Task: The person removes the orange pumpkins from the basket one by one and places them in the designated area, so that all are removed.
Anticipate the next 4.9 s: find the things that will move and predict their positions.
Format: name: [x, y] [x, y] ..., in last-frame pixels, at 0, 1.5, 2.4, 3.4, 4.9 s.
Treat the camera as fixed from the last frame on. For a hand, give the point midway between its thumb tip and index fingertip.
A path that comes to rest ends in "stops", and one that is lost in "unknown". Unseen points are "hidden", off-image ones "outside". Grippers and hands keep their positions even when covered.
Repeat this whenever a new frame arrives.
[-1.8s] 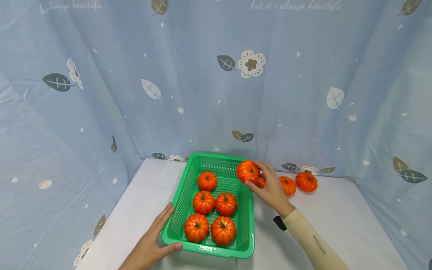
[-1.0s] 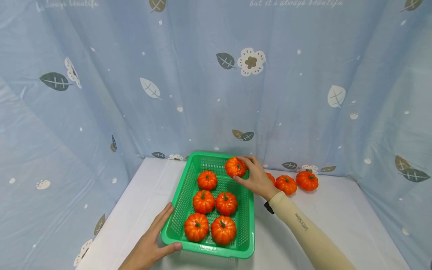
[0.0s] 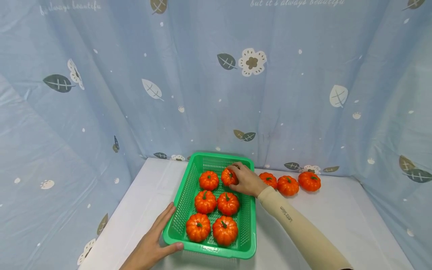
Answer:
right hand: [226, 178] [226, 179] [273, 163] [311, 177] [315, 177]

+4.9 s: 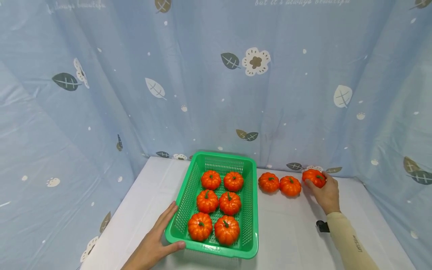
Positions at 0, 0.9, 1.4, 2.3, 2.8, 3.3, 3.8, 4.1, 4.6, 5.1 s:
small orange pumpkin: [314, 178] [300, 167] [283, 165] [260, 165] [249, 166] [243, 163] [232, 155] [228, 154] [224, 158] [223, 165]
right hand: [318, 177] [303, 165] [285, 164] [260, 164] [249, 165] [241, 162] [230, 154] [227, 152] [221, 156] [220, 163]

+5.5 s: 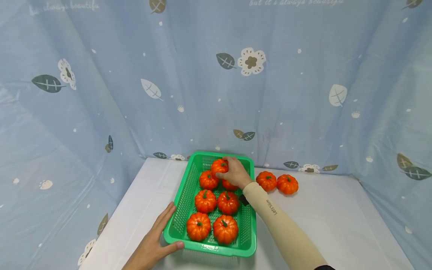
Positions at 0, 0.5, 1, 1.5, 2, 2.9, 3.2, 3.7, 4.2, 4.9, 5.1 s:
right hand: [217, 167] [217, 166] [217, 167] [218, 167] [222, 163] [250, 165] [264, 168] [284, 174] [289, 181] stops

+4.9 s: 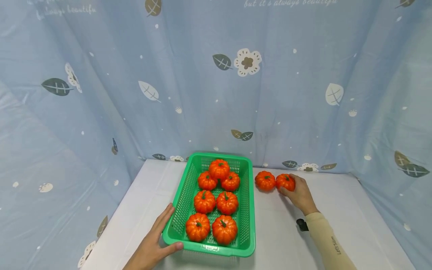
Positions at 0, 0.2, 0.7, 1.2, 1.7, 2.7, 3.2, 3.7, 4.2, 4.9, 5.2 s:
small orange pumpkin: [286, 183] [285, 183] [286, 183] [290, 183] [285, 177] [257, 173] [238, 178] [226, 180] [220, 181] [217, 186] [217, 187]
right hand: [286, 183] [286, 183] [288, 183] [291, 183] [286, 177] [258, 174] [239, 179] [226, 181] [218, 183] [215, 186] [215, 187]

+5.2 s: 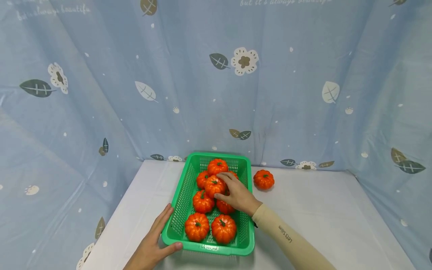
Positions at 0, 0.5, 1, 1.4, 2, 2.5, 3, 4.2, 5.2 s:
small orange pumpkin: [263, 179] [263, 179] [263, 179] [263, 179] [264, 179] [264, 179] [265, 179] [263, 168] [234, 183]
right hand: [214, 187] [216, 183] [236, 173] [258, 172] [264, 179] [265, 180] [266, 179] [264, 170] [234, 186]

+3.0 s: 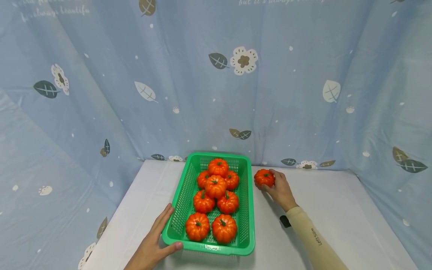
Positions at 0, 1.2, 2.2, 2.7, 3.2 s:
small orange pumpkin: [265, 178] [262, 168] [233, 183] [218, 195] [214, 205]
right hand: [267, 179] [264, 170] [234, 186] [218, 199] [213, 208]

